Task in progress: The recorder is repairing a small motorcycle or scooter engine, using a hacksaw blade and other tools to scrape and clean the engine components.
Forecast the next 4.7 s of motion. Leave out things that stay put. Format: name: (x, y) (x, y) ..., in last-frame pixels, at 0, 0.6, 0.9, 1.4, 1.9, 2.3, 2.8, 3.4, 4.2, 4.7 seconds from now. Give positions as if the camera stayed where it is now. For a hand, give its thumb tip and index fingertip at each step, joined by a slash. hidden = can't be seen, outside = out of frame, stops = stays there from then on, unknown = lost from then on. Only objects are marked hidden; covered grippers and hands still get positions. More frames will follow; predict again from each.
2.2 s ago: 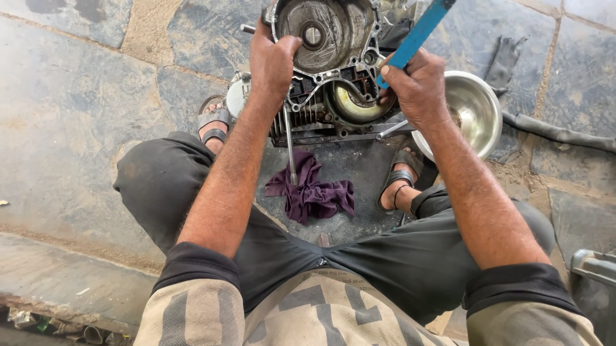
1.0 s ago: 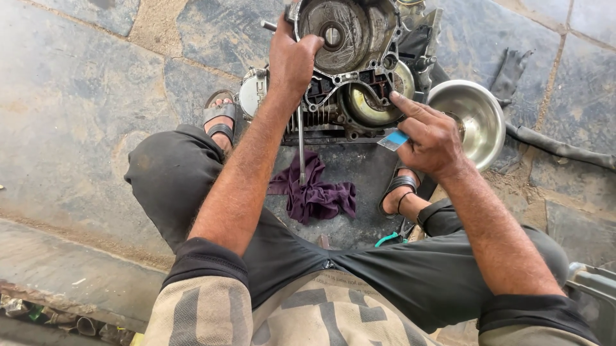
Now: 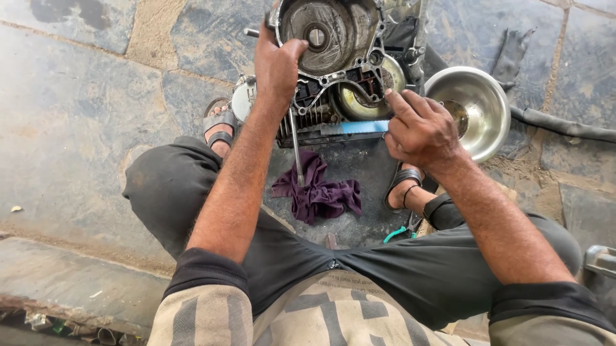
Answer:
blue hacksaw blade: (360, 128) (370, 118) (367, 100) (416, 32) (402, 37) (400, 38) (404, 39) (394, 39) (409, 22) (400, 27)
right hand: (392, 123)/(401, 126) (398, 118)/(403, 123) (411, 104)/(412, 112) (394, 67)/(393, 62) (385, 66)/(391, 64) (385, 65)/(392, 65) (388, 64)/(394, 65) (383, 70)/(389, 70) (391, 52)/(396, 52) (382, 47)/(389, 47)

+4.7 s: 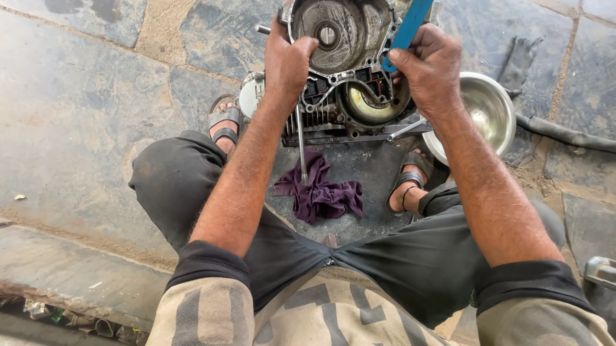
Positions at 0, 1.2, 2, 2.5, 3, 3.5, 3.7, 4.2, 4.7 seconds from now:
blue hacksaw blade: (409, 29) (405, 26) (403, 24) (396, 18) (404, 15) (397, 14) (412, 16) (409, 21) (404, 26)
right hand: (390, 48)/(397, 48) (388, 45)/(392, 48) (387, 51)/(393, 50) (382, 56)/(389, 56) (386, 48)/(392, 48) (385, 61)/(391, 60) stops

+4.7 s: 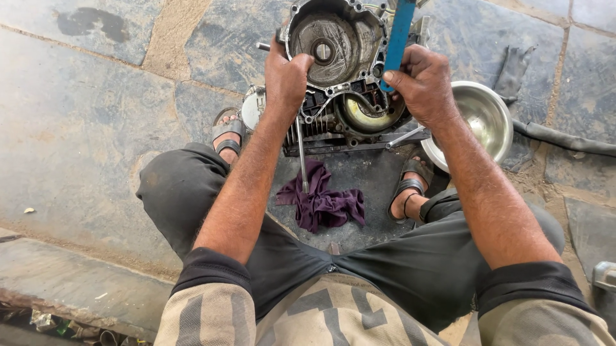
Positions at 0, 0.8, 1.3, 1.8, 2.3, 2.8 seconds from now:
metal engine side cover: (336, 59) (335, 59) (337, 60) (336, 57) (324, 42) (249, 16)
blue hacksaw blade: (398, 40) (392, 42) (395, 38) (397, 42) (517, 43) (413, 93)
left hand: (306, 60)/(295, 31) (304, 61)/(294, 33) (306, 61)/(294, 31) (307, 59)/(293, 28) (291, 34)/(268, 2) (213, 17)/outside
right hand: (385, 72)/(391, 70) (383, 71)/(388, 71) (385, 73)/(389, 72) (388, 72)/(392, 75) (502, 54)/(500, 49) (432, 118)/(431, 116)

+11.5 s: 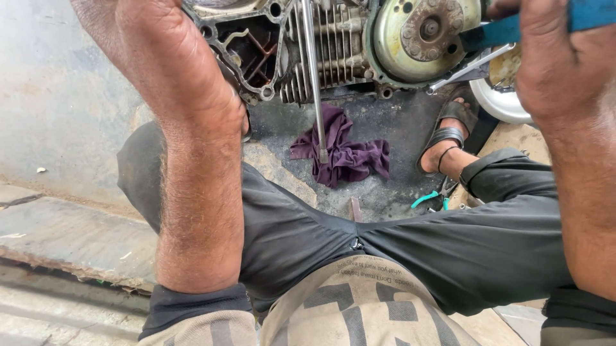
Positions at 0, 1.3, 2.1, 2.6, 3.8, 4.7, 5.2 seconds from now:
metal engine side cover: (236, 34) (252, 42) (260, 42) (271, 45) (225, 19) (238, 17) outside
blue hacksaw blade: (539, 23) (543, 34) (541, 46) (528, 54) (446, 40) (418, 39) (415, 44)
left hand: outside/(170, 12) (202, 74)/(211, 89) (194, 96)/(202, 112) (190, 104)/(199, 121) outside/(166, 29) outside outside
right hand: (565, 41)/(547, 47) (470, 34)/(481, 33) (463, 47)/(473, 39) (455, 50)/(465, 44) (434, 75)/outside (423, 95)/outside (433, 82)/outside

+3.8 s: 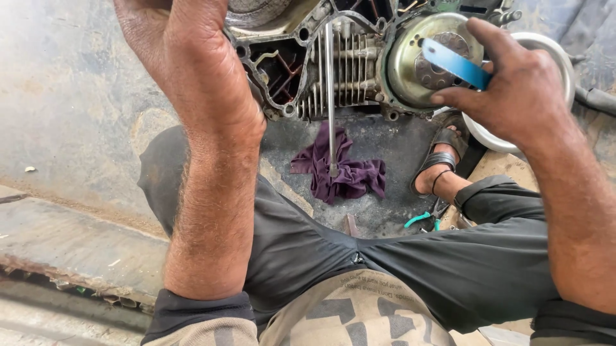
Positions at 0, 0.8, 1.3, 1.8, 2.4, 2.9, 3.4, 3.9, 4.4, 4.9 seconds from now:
metal engine side cover: (269, 24) (277, 24) outside outside outside outside outside (427, 50) (435, 108) hidden
blue hacksaw blade: (456, 63) (430, 60) (428, 64) (458, 44) (476, 31) (458, 10) (491, 26) (491, 26) (491, 26) hidden
left hand: outside/(214, 28) outside outside outside outside outside outside (395, 35)/outside (408, 80)/(377, 51) (422, 33)/outside
right hand: (440, 95)/(475, 27) (429, 112)/(460, 14) (440, 100)/(452, 6) unknown

